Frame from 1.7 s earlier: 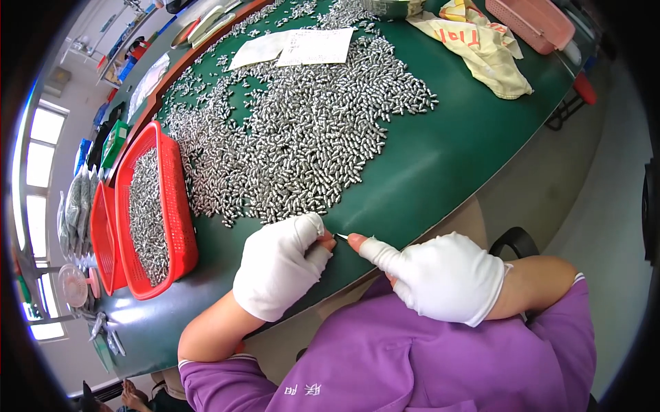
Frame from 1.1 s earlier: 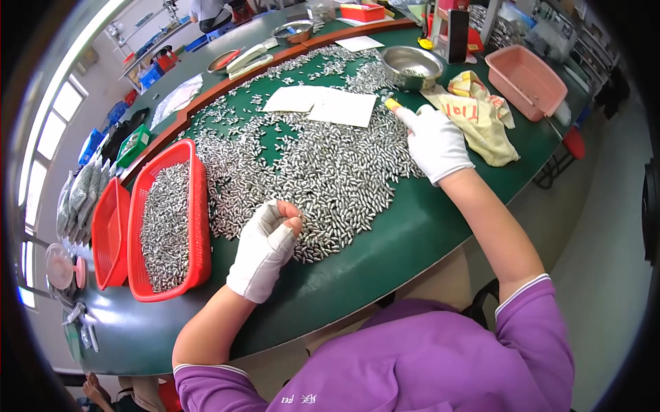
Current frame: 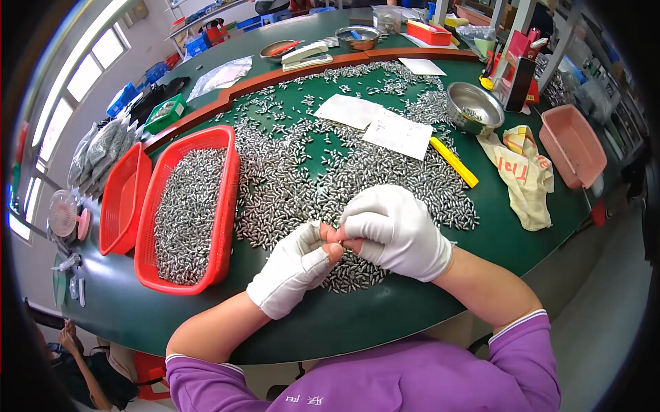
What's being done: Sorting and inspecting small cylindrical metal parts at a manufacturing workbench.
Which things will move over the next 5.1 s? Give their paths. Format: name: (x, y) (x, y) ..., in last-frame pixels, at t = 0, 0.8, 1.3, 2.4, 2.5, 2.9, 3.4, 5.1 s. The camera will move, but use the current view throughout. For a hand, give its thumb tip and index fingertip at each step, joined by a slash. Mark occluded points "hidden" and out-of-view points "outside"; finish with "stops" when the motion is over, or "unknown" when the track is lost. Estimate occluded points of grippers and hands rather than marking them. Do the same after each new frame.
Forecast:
left hand: (344, 245)/(336, 243) (318, 225)/(329, 233) (323, 229)/(330, 236) (328, 232)/(334, 234) (325, 234)/(332, 236) (321, 237)/(323, 236) (315, 240)/(319, 228) (322, 240)/(332, 221)
right hand: (349, 246)/(347, 232) (390, 176)/(384, 170) (369, 213)/(371, 206) (362, 213)/(359, 202) (358, 218)/(354, 206) (352, 211)/(353, 201) (348, 220)/(344, 206) (352, 215)/(344, 202)

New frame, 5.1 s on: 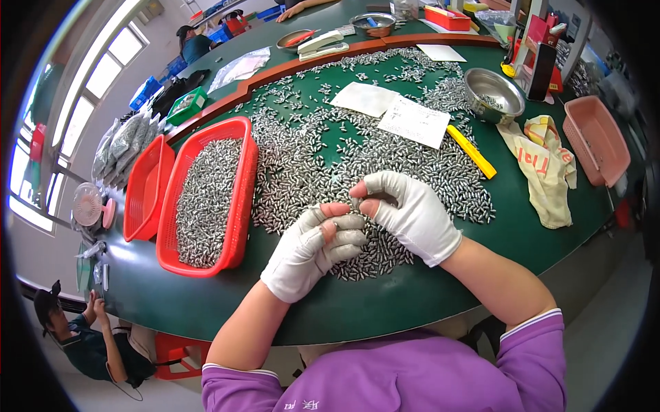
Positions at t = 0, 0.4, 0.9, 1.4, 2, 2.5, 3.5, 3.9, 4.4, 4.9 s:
yellow utility knife: (471, 151) (471, 151) (471, 151) (471, 151) (471, 151) (471, 151) (471, 151) (471, 151) (471, 151) (459, 131)
small cylindrical metal part: hidden hidden hidden hidden (346, 228) (345, 230) (338, 224) (338, 226) (319, 216) (327, 260)
left hand: (329, 227)/(344, 209) (315, 213)/(326, 197) (312, 217)/(321, 189) (307, 223)/(329, 199) (338, 228)/(346, 225) (340, 232)/(342, 227) (330, 224)/(336, 224) (332, 225)/(338, 222) (314, 216)/(315, 215) (326, 235)/(322, 231)
right hand: (361, 203)/(354, 190) (359, 222)/(362, 211) (364, 215)/(362, 206) (377, 186)/(375, 179) (352, 230)/(346, 217) (354, 228)/(345, 208) (363, 210)/(358, 198) (353, 229)/(347, 218) (423, 135)/(423, 117) (462, 135)/(468, 134)

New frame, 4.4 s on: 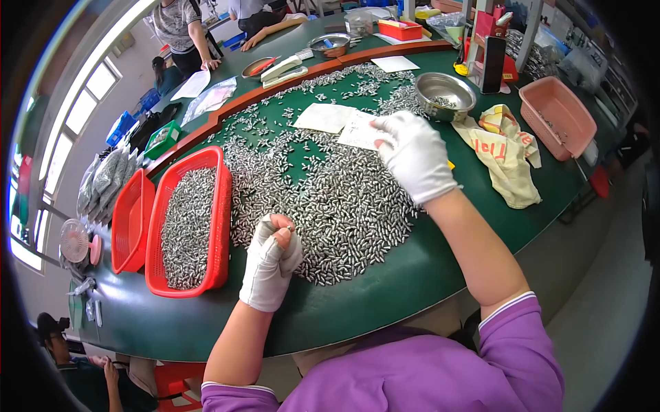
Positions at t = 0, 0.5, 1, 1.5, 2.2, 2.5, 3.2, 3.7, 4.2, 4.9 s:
yellow utility knife: (450, 165) (417, 136) (413, 264) (366, 323) (333, 320) (329, 320) (330, 321) (456, 142) (456, 161) (456, 161)
small cylindrical metal part: (290, 229) (303, 270) (315, 302) (319, 311) (322, 316) (321, 317) (321, 315) (320, 281) (319, 234) (325, 241)
left hand: (285, 229)/(287, 229) (299, 246)/(295, 243) (311, 308)/(304, 304) (313, 316)/(310, 313) (315, 323)/(311, 320) (315, 324)/(309, 321) (314, 321)/(309, 320) (302, 234)/(299, 244) (313, 225)/(316, 234) (317, 236)/(324, 241)
right hand: (379, 143)/(377, 128) (420, 139)/(426, 137) (412, 281)/(396, 243) (389, 341)/(368, 306) (369, 349)/(344, 313) (367, 348)/(339, 311) (366, 345)/(340, 308) (464, 161)/(456, 132) (330, 236)/(323, 221) (330, 241)/(323, 229)

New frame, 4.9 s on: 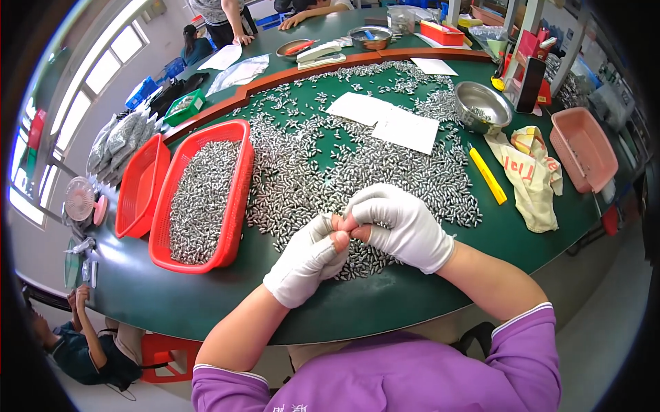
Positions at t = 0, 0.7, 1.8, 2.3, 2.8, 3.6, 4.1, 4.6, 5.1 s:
yellow utility knife: (487, 174) (487, 174) (487, 174) (487, 174) (487, 174) (487, 174) (487, 174) (481, 166) (466, 271)
small cylindrical metal part: hidden hidden hidden (353, 220) (347, 224) (340, 227) (330, 221) (337, 262) (343, 293)
left hand: (344, 229)/(347, 234) (338, 225)/(341, 228) (330, 215)/(333, 219) (338, 226)/(344, 221) (343, 224)/(341, 230) (335, 219)/(343, 228) (322, 216)/(327, 222) (342, 281)/(337, 277) (339, 301)/(334, 295)
right hand: (354, 235)/(350, 221) (360, 225)/(352, 212) (369, 212)/(369, 204) (356, 220)/(354, 213) (353, 226)/(353, 216) unknown

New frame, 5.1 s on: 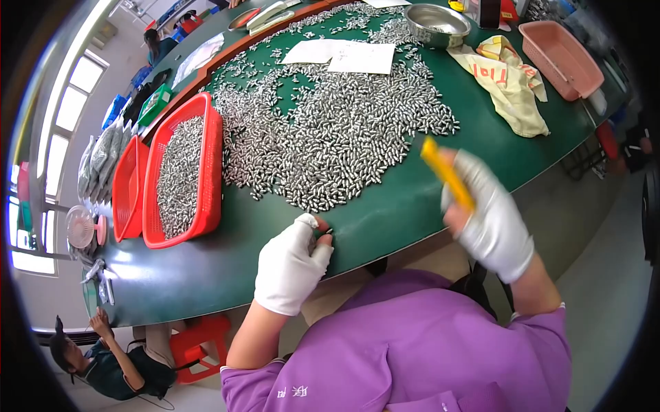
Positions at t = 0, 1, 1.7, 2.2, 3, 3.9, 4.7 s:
yellow utility knife: (448, 175) (347, 246) (448, 121) (471, 88) stops
small cylindrical metal part: (329, 231) (332, 242) (297, 195) (268, 155) (322, 188) hidden hidden
left hand: (327, 240)/(321, 234) (324, 248)/(318, 246) (303, 211)/(301, 211) (261, 141)/(274, 159) (317, 185)/(329, 196) (382, 237)/(379, 253) (373, 232)/(378, 249)
right hand: (452, 204)/(444, 159) (389, 282)/(358, 240) (461, 156)/(451, 106) (405, 97)/(397, 84) (343, 118)/(345, 112) (345, 108)/(348, 104) (473, 10)/(476, 3)

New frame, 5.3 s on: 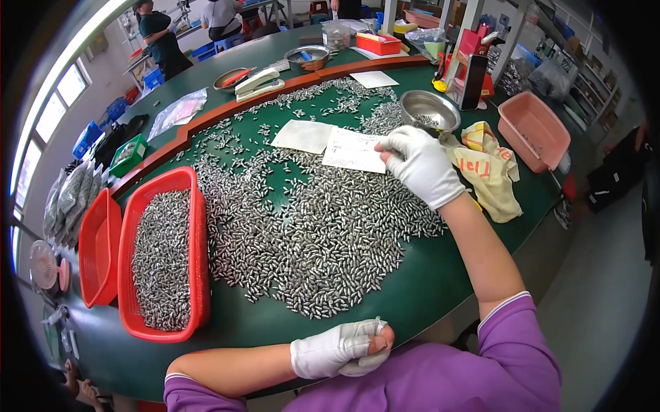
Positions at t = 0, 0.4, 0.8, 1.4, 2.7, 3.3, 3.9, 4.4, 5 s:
small cylindrical metal part: hidden hidden hidden hidden (329, 213) (324, 249) (319, 248) (316, 249) (311, 253)
left hand: (383, 338)/(384, 349) (383, 338)/(387, 347) (382, 337)/(388, 345) (382, 344)/(385, 344) (310, 255)/(317, 254) (318, 250)/(325, 254) (306, 245)/(313, 250) (306, 246)/(319, 255) (301, 246)/(314, 254)
right hand: (383, 154)/(381, 148) (355, 175)/(346, 166) (353, 179)/(354, 174) (352, 178)/(348, 165) (332, 222)/(325, 206) (325, 252)/(315, 239) (328, 250)/(321, 237) (330, 245)/(322, 235) (325, 253)/(320, 245)

